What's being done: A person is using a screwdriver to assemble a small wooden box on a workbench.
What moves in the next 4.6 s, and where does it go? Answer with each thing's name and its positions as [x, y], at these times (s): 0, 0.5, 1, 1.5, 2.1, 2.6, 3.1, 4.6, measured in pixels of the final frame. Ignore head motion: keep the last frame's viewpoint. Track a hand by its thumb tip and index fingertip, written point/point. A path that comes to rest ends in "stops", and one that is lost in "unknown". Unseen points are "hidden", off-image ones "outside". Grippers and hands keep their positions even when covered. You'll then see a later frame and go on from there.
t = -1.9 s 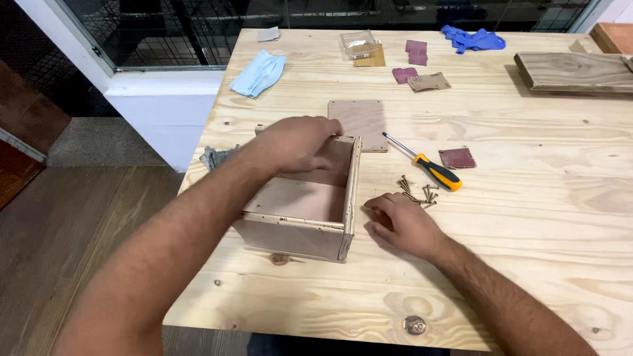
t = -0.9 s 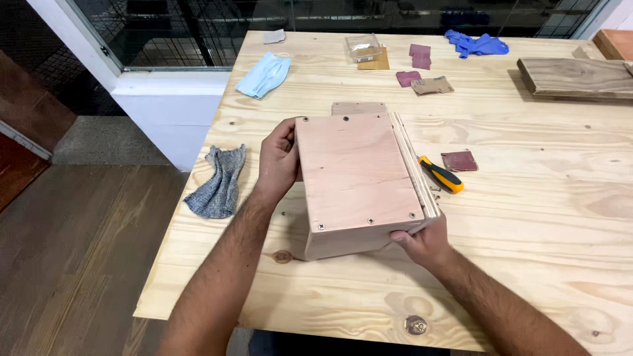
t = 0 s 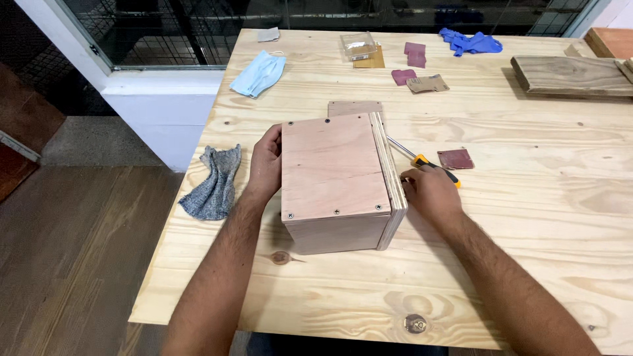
yellow and black screwdriver: [424, 163] [424, 163] [424, 163] [424, 163] [426, 165] [442, 113] [404, 40] [381, 42]
brass wood screw: hidden hidden [401, 114] [357, 115] [366, 113] [362, 113] stops
left hand: [301, 138]/[298, 122] [295, 170]/[293, 150] [299, 123]/[298, 107] [350, 111]/[353, 104] [365, 116]/[367, 108] [361, 116]/[359, 117] stops
right hand: [407, 186]/[404, 176] [408, 186]/[404, 177] [400, 126]/[400, 111] [364, 117]/[354, 102] [425, 166]/[432, 148] [440, 106]/[466, 87] outside outside/[402, 2]

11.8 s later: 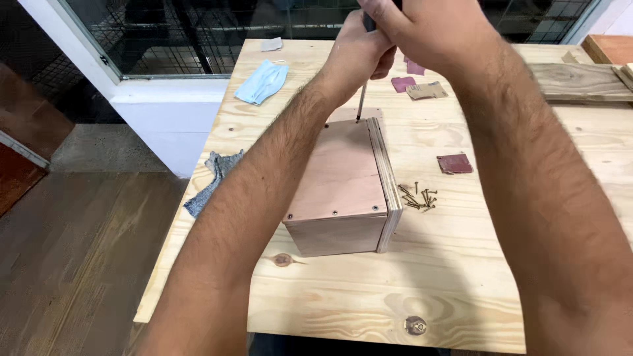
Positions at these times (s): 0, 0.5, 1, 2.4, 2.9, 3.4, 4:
left hand: [396, 35]/[381, 39] [417, 33]/[396, 52] [407, 57]/[391, 64] [402, 49]/[390, 63] [388, 53]/[390, 52] [403, 50]/[393, 53] [402, 58]/[384, 41]

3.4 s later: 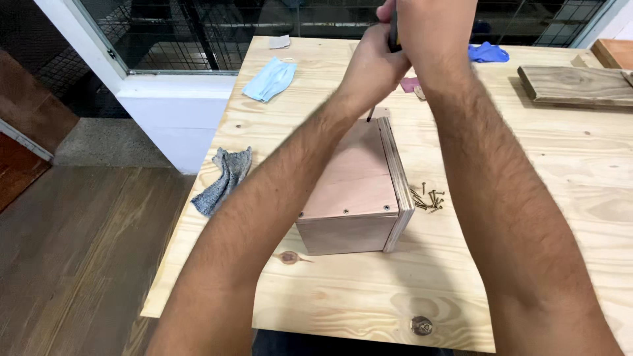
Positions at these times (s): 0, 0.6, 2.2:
left hand: [413, 52]/[402, 55] [412, 60]/[394, 43] [412, 42]/[392, 52]
right hand: outside/[372, 6] outside/[371, 31] [383, 17]/[375, 19]

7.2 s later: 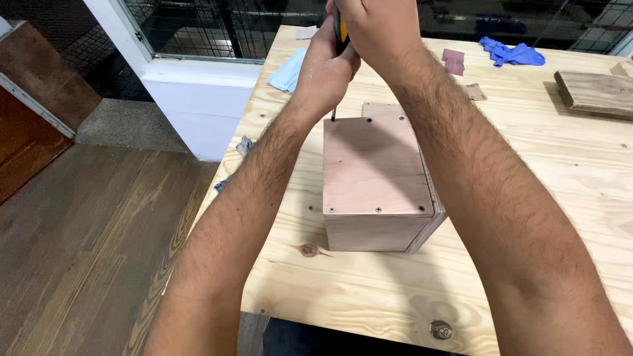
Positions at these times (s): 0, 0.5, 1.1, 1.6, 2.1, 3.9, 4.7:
small plywood box: [379, 184] [379, 184] [379, 184] [384, 185] [406, 155] stops
yellow and black screwdriver: [341, 45] [335, 45] [338, 45] [492, 105] [454, 93] [434, 86] [475, 90]
left hand: [359, 43]/[352, 42] [339, 54]/[327, 49] [359, 46]/[343, 40] [379, 232]/[374, 172] [399, 187]/[402, 135] [454, 100]/[436, 113] [398, 187]/[416, 148]

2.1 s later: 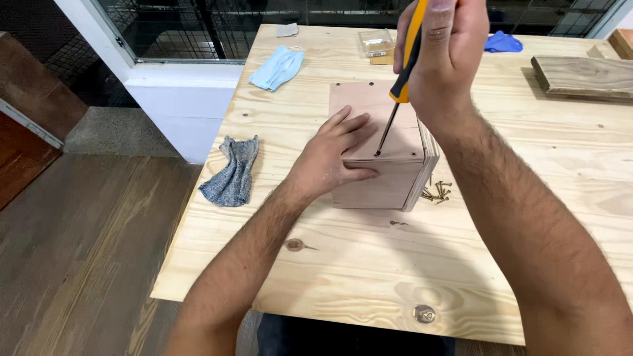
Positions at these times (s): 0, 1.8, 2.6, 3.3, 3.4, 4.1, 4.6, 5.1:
yellow and black screwdriver: [404, 81] [389, 76] [428, 78] [461, 81] [460, 81] [453, 78] [449, 86] [439, 86]
left hand: [374, 178]/[374, 127] [410, 89]/[395, 102] [373, 178]/[387, 138] [374, 179]/[386, 138] [374, 179]/[386, 137] [375, 178]/[387, 136] stops
right hand: outside/[421, 7] [367, 48]/[374, 29] unknown

